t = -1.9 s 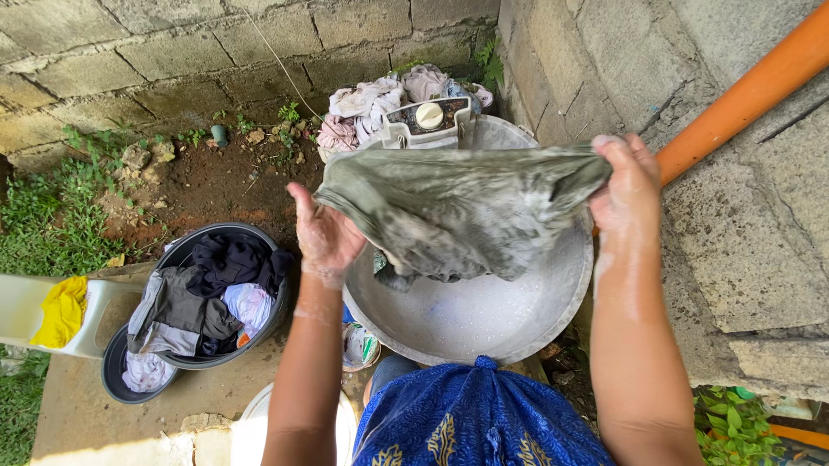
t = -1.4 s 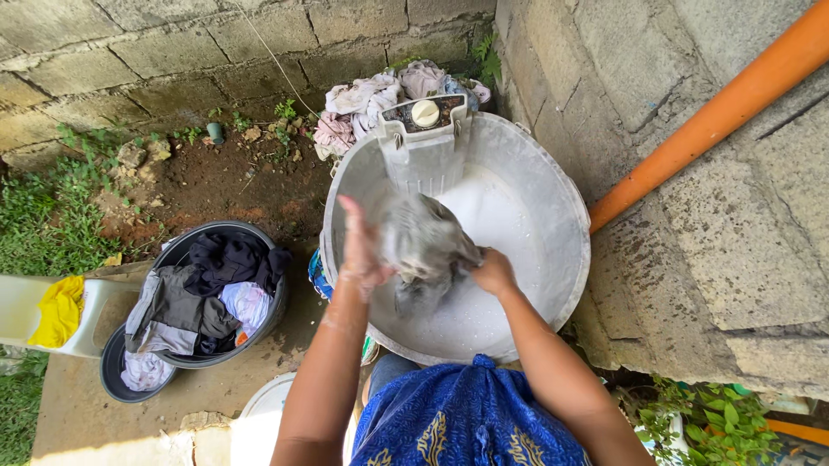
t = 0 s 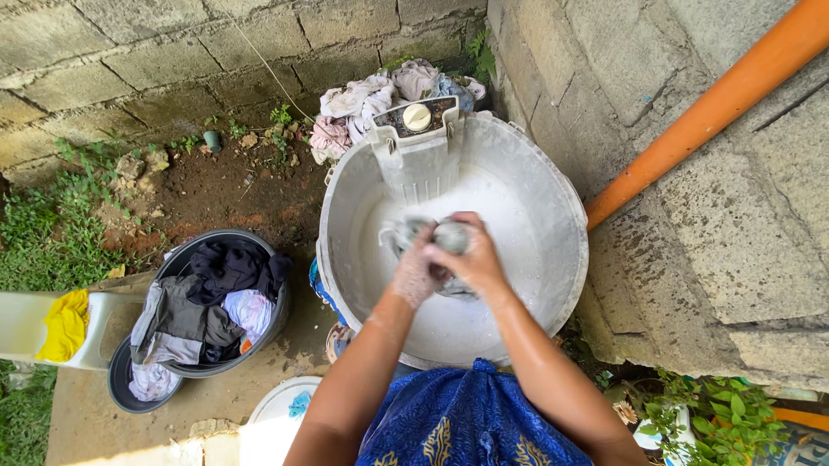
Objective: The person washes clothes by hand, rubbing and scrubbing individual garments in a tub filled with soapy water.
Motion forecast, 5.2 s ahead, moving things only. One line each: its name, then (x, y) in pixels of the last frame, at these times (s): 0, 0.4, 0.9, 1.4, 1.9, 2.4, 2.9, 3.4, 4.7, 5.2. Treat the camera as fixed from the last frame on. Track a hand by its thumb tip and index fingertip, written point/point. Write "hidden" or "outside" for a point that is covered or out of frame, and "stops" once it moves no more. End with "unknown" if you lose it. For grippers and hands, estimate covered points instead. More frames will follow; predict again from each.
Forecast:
gray-green garment: (434, 246) (446, 267) (432, 233) (406, 242) (443, 262) (408, 232) (415, 240) (438, 255) (407, 250) (428, 246)
left hand: (425, 222)/(442, 223) (464, 230)/(457, 222) (435, 277)/(437, 266) (371, 208)/(388, 210) (449, 246)/(457, 244) (376, 207)/(402, 207) (351, 190)/(387, 194) (459, 219)/(457, 220) (381, 198)/(406, 201) (439, 221)/(448, 224)
right hand: (436, 250)/(452, 227) (448, 218)/(456, 230) (427, 180)/(438, 181) (447, 259)/(452, 255) (456, 214)/(453, 231) (465, 205)/(474, 196) (446, 264)/(453, 263) (449, 209)/(450, 211) (429, 243)/(441, 226) (427, 231)/(435, 234)

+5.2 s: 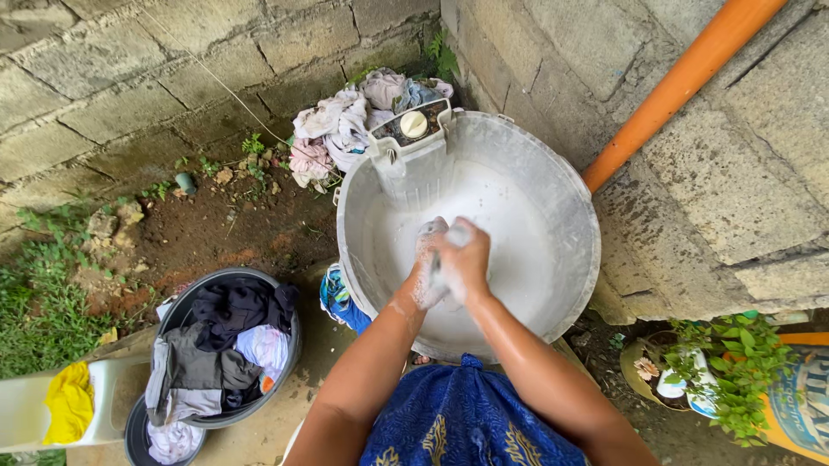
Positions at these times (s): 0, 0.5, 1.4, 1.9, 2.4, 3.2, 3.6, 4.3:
gray-green garment: (444, 249) (455, 244) (459, 255) (465, 222) (463, 253) (462, 244) (457, 243) (455, 225)
left hand: (452, 223)/(460, 224) (443, 231)/(461, 239) (472, 210)/(478, 216) (459, 259)/(443, 229) (450, 220)/(461, 221) (466, 230)/(481, 232) (426, 217)/(444, 221) (419, 242)/(414, 251)
right hand: (440, 235)/(447, 236) (480, 265)/(479, 230) (464, 208)/(467, 219) (488, 160)/(487, 174) (486, 223)/(493, 206) (470, 213)/(474, 205) (486, 205)/(500, 201) (509, 206)/(520, 183)

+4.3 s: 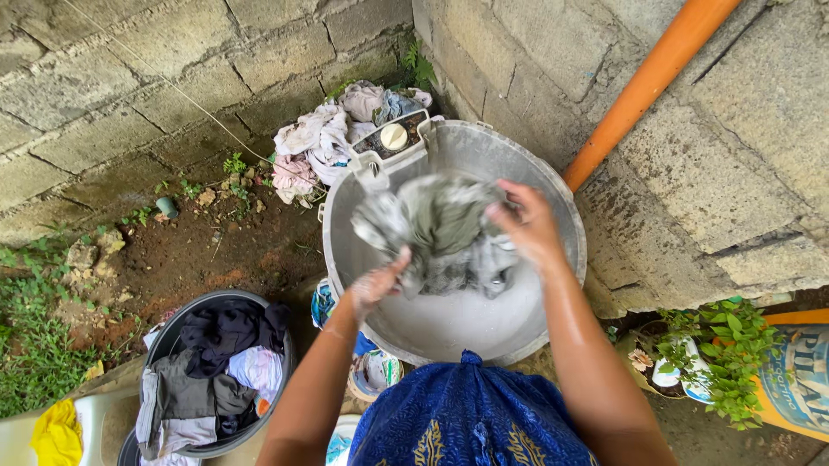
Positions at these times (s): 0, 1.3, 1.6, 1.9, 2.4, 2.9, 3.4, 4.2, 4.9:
gray-green garment: (440, 233) (452, 246) (445, 217) (449, 245) (445, 267) (442, 261) (433, 275) (447, 255) (436, 244)
left hand: (406, 252)/(403, 262) (428, 197)/(431, 202) (458, 247)/(439, 224) (425, 208)/(435, 205) (426, 242)/(441, 242) (435, 219)/(448, 229) (391, 235)/(432, 249) (446, 244)/(434, 233) (432, 240)/(426, 223)
right hand: (491, 211)/(500, 188) (447, 207)/(459, 210) (447, 180)/(452, 177) (448, 220)/(452, 211) (404, 257)/(417, 243) (444, 231)/(450, 228) (457, 269)/(457, 264) (442, 218)/(448, 213) (434, 272)/(437, 260)

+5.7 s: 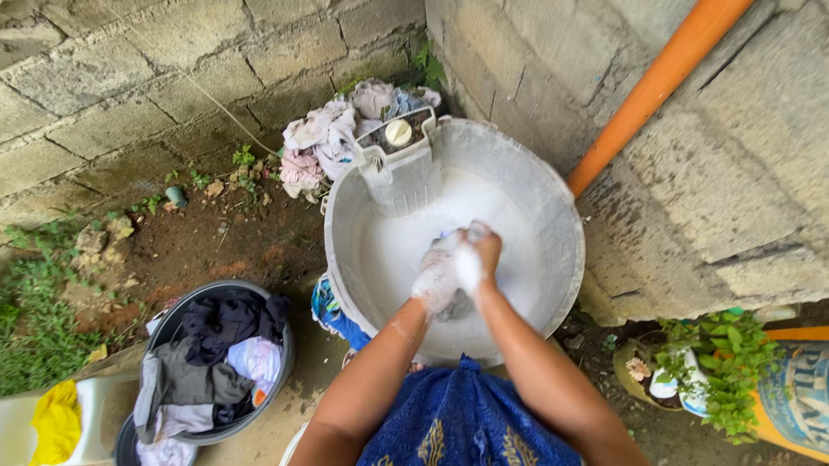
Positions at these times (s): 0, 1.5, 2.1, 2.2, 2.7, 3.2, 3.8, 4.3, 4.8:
gray-green garment: (456, 268) (468, 262) (440, 262) (425, 247) (459, 281) (445, 277) (440, 300) (421, 275) (442, 260)
left hand: (461, 268)/(466, 250) (399, 287)/(404, 285) (396, 225)/(441, 226) (361, 205)/(428, 200) (440, 241)/(456, 247) (442, 234)/(453, 233) (439, 261)/(454, 271) (397, 246)/(411, 246) (450, 242)/(453, 240)
right hand: (453, 232)/(465, 225) (531, 170)/(518, 151) (446, 214)/(447, 210) (452, 240)/(457, 231) (407, 260)/(413, 249) (448, 243)/(453, 253) (455, 291)/(471, 279) (411, 283)/(417, 255) (431, 239)/(445, 230)

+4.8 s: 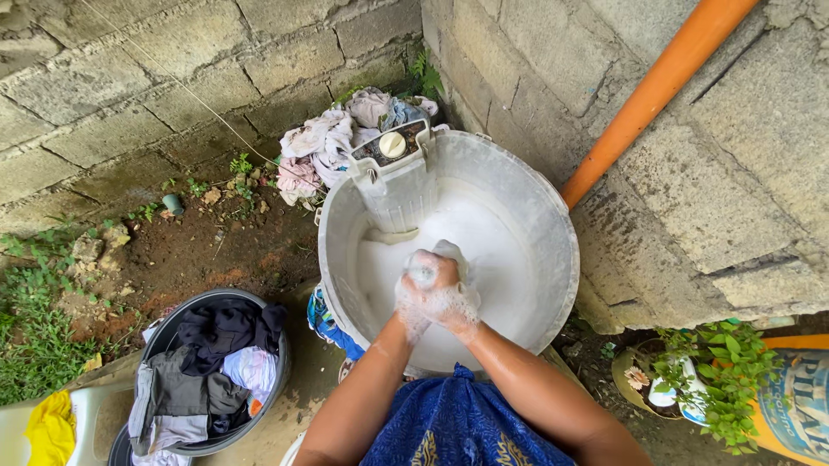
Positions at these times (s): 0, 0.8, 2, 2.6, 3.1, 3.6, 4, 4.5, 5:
gray-green garment: (438, 269) (414, 237) (453, 217) (426, 238) (442, 260) (425, 269) (444, 273) (441, 265) (441, 276)
left hand: (446, 252)/(449, 249) (359, 210)/(395, 203) (442, 260)/(431, 240) (389, 214)/(409, 204) (432, 249)/(447, 247) (354, 221)/(385, 212) (435, 254)/(451, 255) (435, 242)/(447, 240) (433, 233)/(440, 228)
right hand: (427, 249)/(441, 239) (451, 271)/(464, 268) (477, 176)/(487, 161) (463, 274)/(477, 263) (436, 222)/(444, 216) (468, 224)/(472, 220) (437, 309)/(448, 285) (419, 256)/(420, 252) (436, 235)/(440, 252)

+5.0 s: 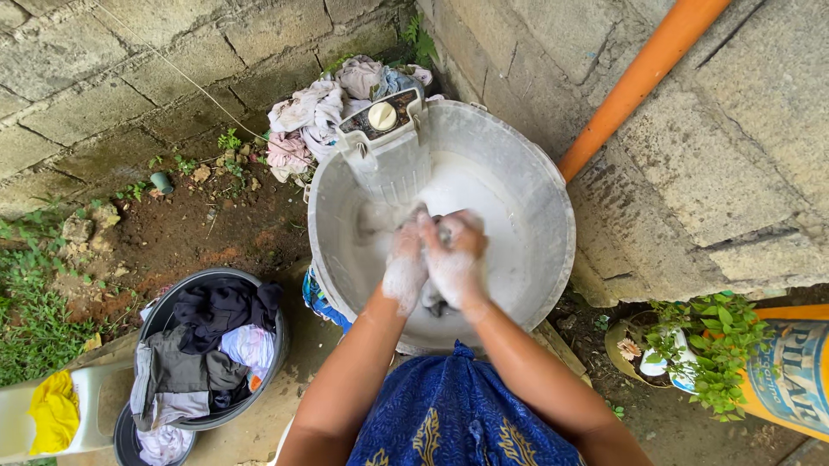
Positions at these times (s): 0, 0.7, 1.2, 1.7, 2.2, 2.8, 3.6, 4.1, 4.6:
gray-green garment: (437, 259) (426, 222) (425, 246) (428, 243) (440, 212) (448, 212) (434, 247) (445, 239) (444, 234)
left hand: (429, 215)/(436, 210) (424, 197)/(431, 176) (399, 204)/(419, 200) (431, 215)/(446, 222) (313, 209)/(309, 201) (339, 197)/(369, 189) (429, 222)/(445, 216) (407, 193)/(403, 188) (452, 216)/(454, 205)
right hand: (432, 217)/(436, 234) (430, 193)/(441, 179) (436, 239)/(448, 214) (422, 239)/(424, 232) (579, 154)/(582, 152) (519, 164)/(516, 165) (441, 213)/(446, 209) (445, 191)/(451, 204) (436, 192)/(437, 176)

